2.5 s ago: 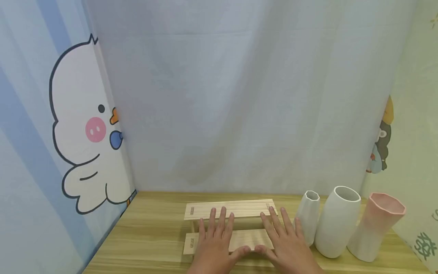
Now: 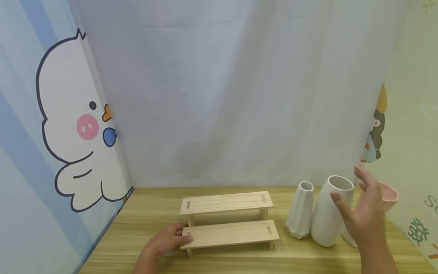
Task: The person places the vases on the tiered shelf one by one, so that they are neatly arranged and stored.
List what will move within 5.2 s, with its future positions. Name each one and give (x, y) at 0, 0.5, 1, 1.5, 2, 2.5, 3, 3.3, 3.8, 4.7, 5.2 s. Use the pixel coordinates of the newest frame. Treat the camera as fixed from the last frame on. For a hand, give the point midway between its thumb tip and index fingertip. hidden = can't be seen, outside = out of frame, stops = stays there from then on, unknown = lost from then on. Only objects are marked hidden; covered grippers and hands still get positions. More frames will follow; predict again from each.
large smooth white vase: (331, 212) (331, 212) (331, 212) (330, 211) (330, 211) (332, 211) (342, 211) (345, 213) (350, 217) (331, 227) (309, 231)
right hand: (334, 176) (336, 176) (330, 176) (326, 177) (325, 179) (327, 180) (335, 177) (337, 177) (340, 177) (320, 188) (297, 194)

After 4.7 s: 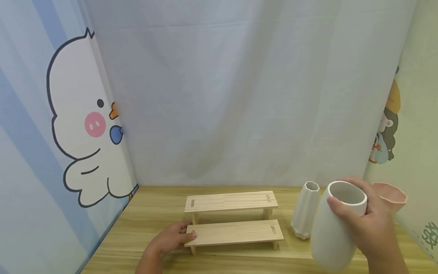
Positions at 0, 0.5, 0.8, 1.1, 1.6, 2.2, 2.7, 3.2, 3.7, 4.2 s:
large smooth white vase: (338, 225) (314, 229) (304, 232) (293, 233) (283, 236) (269, 240) (258, 235) (244, 217) (236, 205) (225, 198)
right hand: (327, 187) (302, 194) (292, 196) (282, 200) (273, 204) (262, 211) (252, 205) (240, 187) (232, 175) (219, 167)

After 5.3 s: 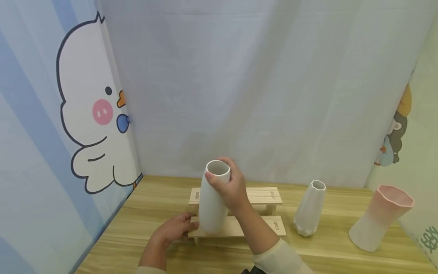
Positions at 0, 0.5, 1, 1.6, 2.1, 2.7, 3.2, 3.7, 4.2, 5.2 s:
right hand: (209, 166) (203, 168) (199, 168) (199, 168) (200, 168) (200, 169) (201, 171) (209, 173) (239, 179) (266, 185)

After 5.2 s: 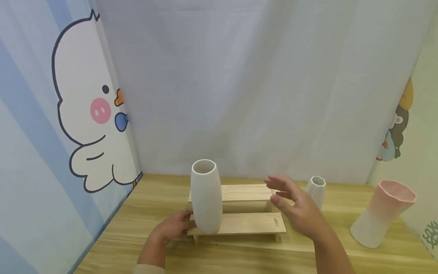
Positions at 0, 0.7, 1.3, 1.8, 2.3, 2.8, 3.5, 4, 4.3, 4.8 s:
right hand: (265, 183) (303, 176) (350, 170) (390, 169) (404, 173) (396, 178) (391, 183) (389, 184) (387, 184) (379, 184)

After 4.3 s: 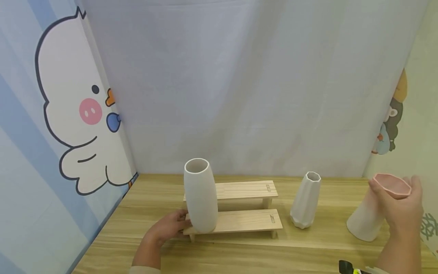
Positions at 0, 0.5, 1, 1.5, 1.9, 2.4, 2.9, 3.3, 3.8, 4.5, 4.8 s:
pink and white vase: (376, 207) (376, 207) (377, 207) (380, 209) (386, 207) (388, 203) (388, 201) (389, 204) (382, 207) (358, 210) (348, 209)
right hand: (381, 178) (374, 178) (375, 178) (380, 178) (386, 175) (388, 171) (385, 166) (384, 165) (372, 167) (348, 170) (337, 171)

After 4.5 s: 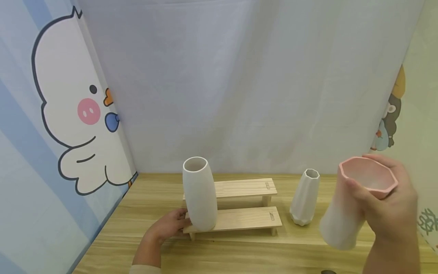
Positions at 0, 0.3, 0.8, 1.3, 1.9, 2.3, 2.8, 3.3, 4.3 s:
pink and white vase: (352, 204) (341, 203) (322, 200) (307, 197) (289, 195) (277, 195) (269, 193) (264, 192) (262, 192)
right hand: (346, 167) (335, 168) (315, 167) (300, 167) (281, 166) (268, 168) (262, 168) (257, 169) (257, 166)

